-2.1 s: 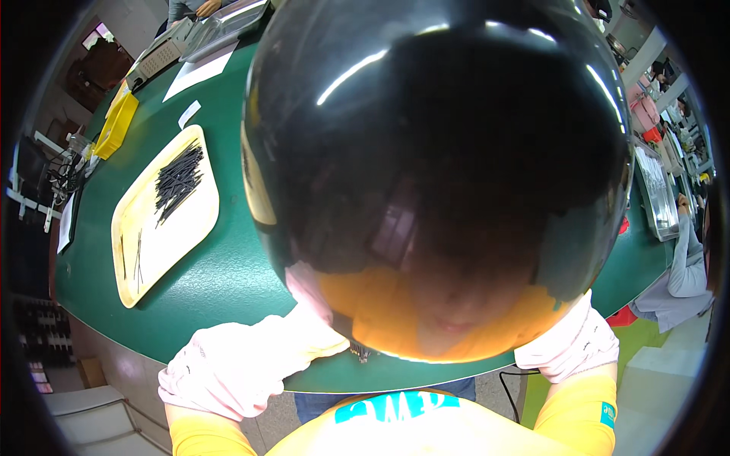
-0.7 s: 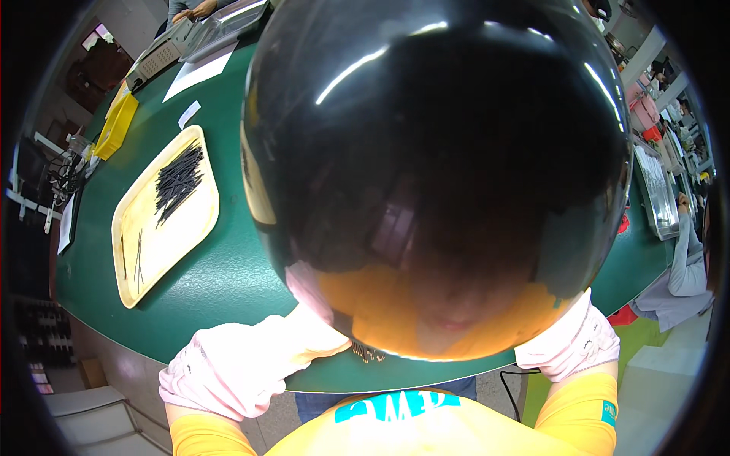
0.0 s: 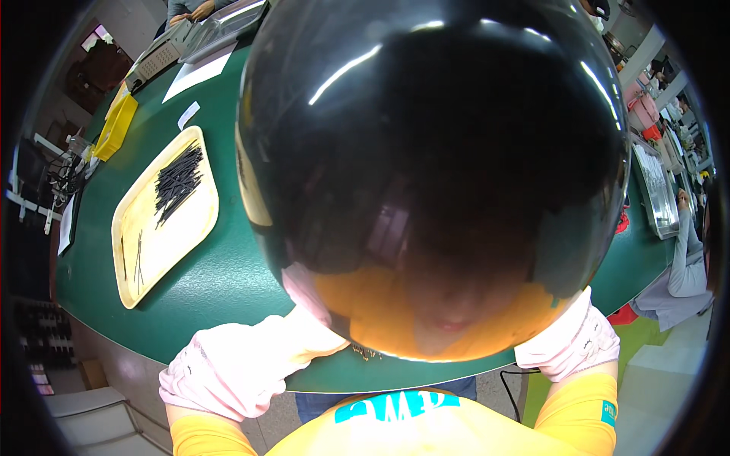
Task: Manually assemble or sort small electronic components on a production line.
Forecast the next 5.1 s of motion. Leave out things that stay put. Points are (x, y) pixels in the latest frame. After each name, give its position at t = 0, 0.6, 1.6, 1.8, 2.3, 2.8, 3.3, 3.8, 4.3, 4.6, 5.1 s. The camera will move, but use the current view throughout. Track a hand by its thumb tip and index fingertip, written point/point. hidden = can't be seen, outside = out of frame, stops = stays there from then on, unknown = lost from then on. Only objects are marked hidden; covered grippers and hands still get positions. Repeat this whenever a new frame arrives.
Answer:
left hand: (396, 299)/(413, 285) (407, 306)/(415, 293) (401, 293)/(405, 292) (399, 288)/(404, 289) (404, 295)/(403, 296) (407, 295)/(401, 294) (397, 303)/(408, 295) (396, 291)/(402, 293) (395, 290)/(403, 292) (392, 285)/(401, 284) (394, 299)/(407, 287)
right hand: (426, 281)/(408, 255) (406, 252)/(392, 207) (424, 275)/(428, 178) (421, 276)/(436, 182) (418, 289)/(424, 185) (415, 263)/(410, 185) (417, 289)/(395, 250) (420, 266)/(413, 210) (421, 273)/(419, 213) (427, 274)/(419, 225) (409, 289)/(391, 237)

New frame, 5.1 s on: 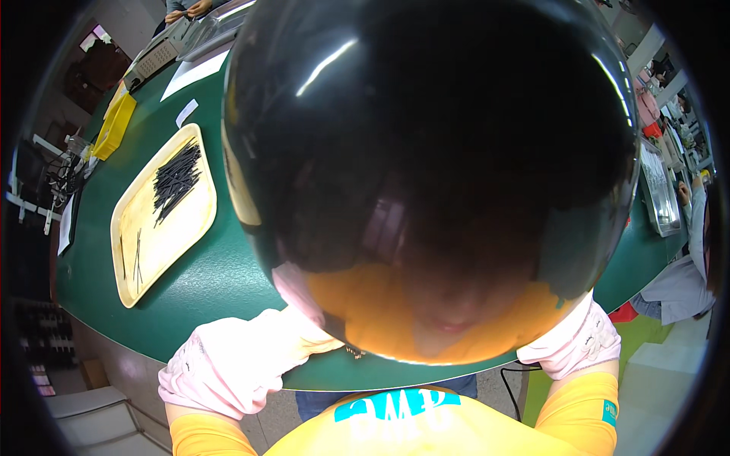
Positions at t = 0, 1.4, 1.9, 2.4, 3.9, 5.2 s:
right hand: (411, 286)/(393, 233) (432, 238)/(417, 203) (414, 270)/(401, 230) (441, 281)/(427, 232) (404, 275)/(393, 236) (437, 246)/(425, 219)

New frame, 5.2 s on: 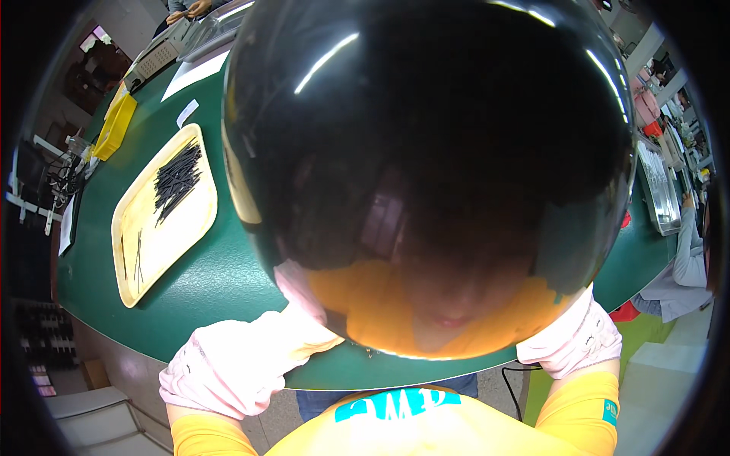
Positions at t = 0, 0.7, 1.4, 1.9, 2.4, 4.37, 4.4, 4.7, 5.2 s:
bundle of thin black wires: hidden hidden (368, 323) (367, 331) (365, 345) (363, 331) (360, 345) (356, 346) (361, 341)
left hand: (394, 289)/(404, 288) (393, 292)/(402, 272) (386, 289)/(399, 265) (399, 291)/(406, 274) (400, 293)/(409, 285) (403, 281)/(400, 292) stops
right hand: (438, 244)/(427, 217) (440, 243)/(431, 220) (423, 230)/(417, 166) (432, 265)/(427, 216) (430, 289)/(401, 250) (427, 254)/(418, 216) (429, 262)/(421, 228) (428, 260)/(424, 239) (423, 255)/(417, 232)

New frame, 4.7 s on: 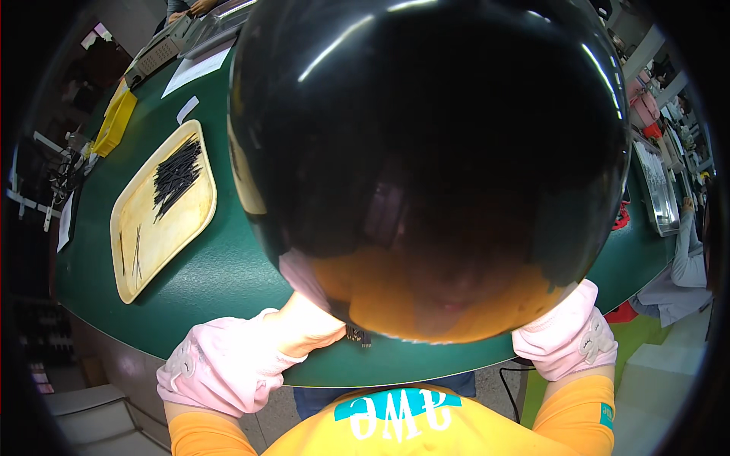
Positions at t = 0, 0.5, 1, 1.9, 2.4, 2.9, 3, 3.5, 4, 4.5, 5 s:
left hand: (406, 277)/(402, 286) (404, 275)/(398, 285) (405, 282)/(407, 282) (403, 285)/(405, 283) (393, 274)/(396, 276) (398, 269)/(403, 270) (397, 270)/(402, 271) (393, 272)/(397, 269) (403, 299)/(403, 271) (391, 278)/(399, 271) (373, 298)/(380, 258)
right hand: (430, 254)/(427, 233) (426, 249)/(421, 226) (403, 249)/(396, 214) (417, 264)/(400, 233) (447, 254)/(433, 211) (425, 242)/(414, 231) (433, 234)/(427, 232) (447, 238)/(425, 209) (450, 216)/(427, 210) (405, 262)/(394, 246) (432, 247)/(426, 228)

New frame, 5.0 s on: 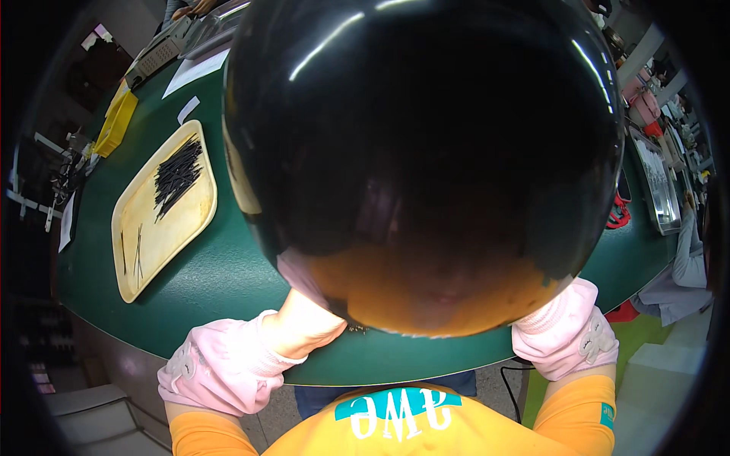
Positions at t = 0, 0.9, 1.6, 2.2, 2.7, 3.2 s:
bundle of thin black wires: (357, 328) (361, 317) (358, 317) (361, 318) (368, 316) (366, 335)
left hand: (369, 299)/(375, 258) (385, 279)/(387, 271) (386, 268)/(385, 282) (389, 268)/(391, 278) (389, 266)/(398, 269) (397, 292)/(413, 295)
right hand: (427, 247)/(421, 227) (425, 252)/(418, 236) (425, 251)/(420, 232) (422, 235)/(412, 224) (421, 222)/(420, 251) (407, 258)/(394, 261)

